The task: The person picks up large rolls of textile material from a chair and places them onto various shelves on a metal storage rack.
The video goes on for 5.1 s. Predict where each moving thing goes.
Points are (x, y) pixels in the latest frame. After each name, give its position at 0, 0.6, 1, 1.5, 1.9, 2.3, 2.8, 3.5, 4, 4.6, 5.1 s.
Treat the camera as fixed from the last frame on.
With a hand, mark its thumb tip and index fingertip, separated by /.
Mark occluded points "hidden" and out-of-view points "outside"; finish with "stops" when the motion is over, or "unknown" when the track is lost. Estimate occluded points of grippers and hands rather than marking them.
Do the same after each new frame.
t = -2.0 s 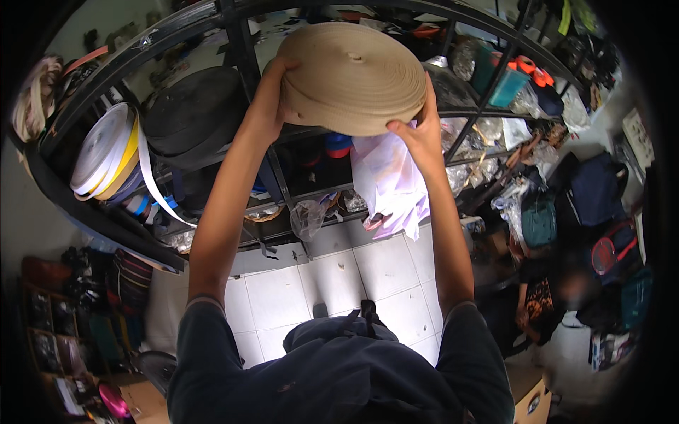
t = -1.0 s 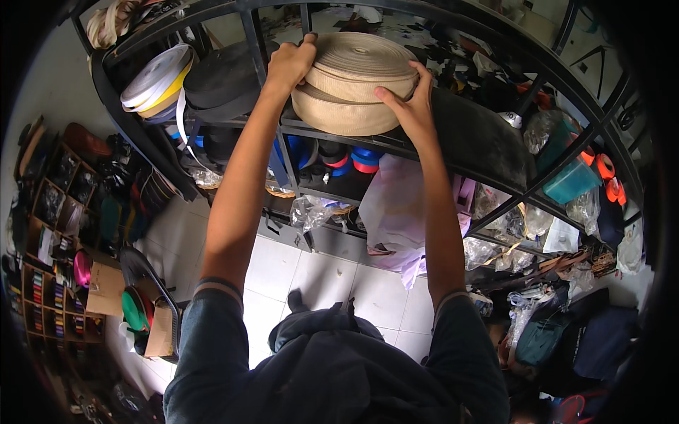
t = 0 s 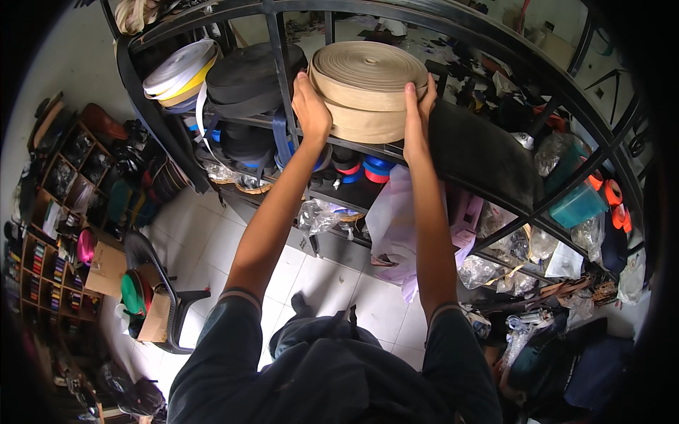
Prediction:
left hand: (298, 73)/(304, 69) (343, 117)/(297, 99) (347, 124)/(300, 98) (343, 126)/(304, 100) (265, 109)/(250, 70) (249, 115)/(261, 94) (230, 111)/(226, 88) (225, 105)/(218, 87) (221, 63)/(227, 57) (212, 84)/(212, 75) (278, 167)/(277, 159)
right hand: (408, 83)/(429, 76) (390, 85)/(421, 75) (387, 88)/(427, 74) (387, 90)/(420, 74) (381, 100)/(425, 84) (373, 117)/(405, 101) (240, 114)/(236, 90) (250, 113)/(238, 84) (247, 112)/(238, 83) (280, 149)/(286, 136) (286, 151)/(296, 149)

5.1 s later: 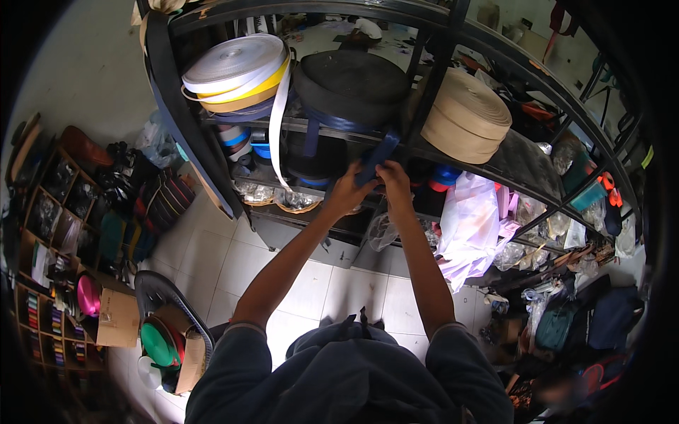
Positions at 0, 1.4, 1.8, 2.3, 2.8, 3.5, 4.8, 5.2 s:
navy blue webbing strap: (377, 158) (299, 106) hidden hidden hidden hidden hidden hidden
loose white webbing strap: (276, 127) (276, 127) (277, 121) (272, 111) (217, 102) (165, 92) (202, 91) (195, 92)
left hand: (368, 186)/(365, 177) (309, 107)/(307, 103) (282, 116)/(277, 115) (280, 111)/(271, 108) (212, 109)/(208, 104) (197, 90)/(195, 83) (192, 78)/(207, 96) (192, 94)/(201, 94)
right hand: (378, 169)/(382, 166) (314, 146)/(317, 143) (304, 140)/(306, 138) (296, 134)/(296, 132) (268, 107)/(267, 98) (237, 94)/(239, 76) stops

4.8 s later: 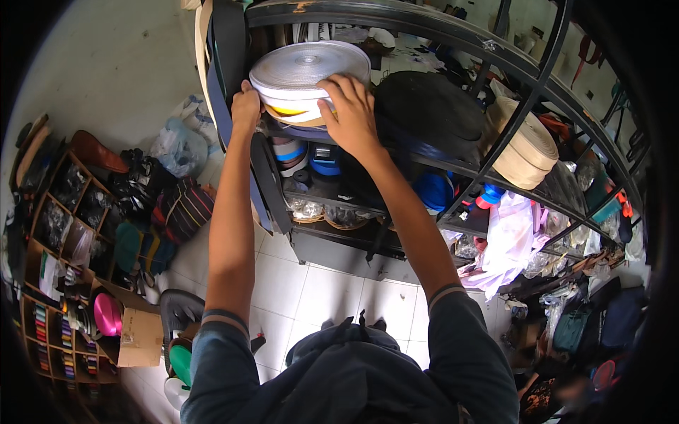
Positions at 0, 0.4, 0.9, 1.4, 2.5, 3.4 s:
left hand: (244, 80)/(260, 102) (250, 99)/(258, 100) (269, 210)/(271, 201) (223, 381)/(241, 377) outside outside
right hand: (321, 102)/(320, 85) (318, 103)/(319, 83) (328, 160)/(330, 130) (277, 315)/(266, 303) (206, 418)/(207, 418) (158, 412)/(156, 409)

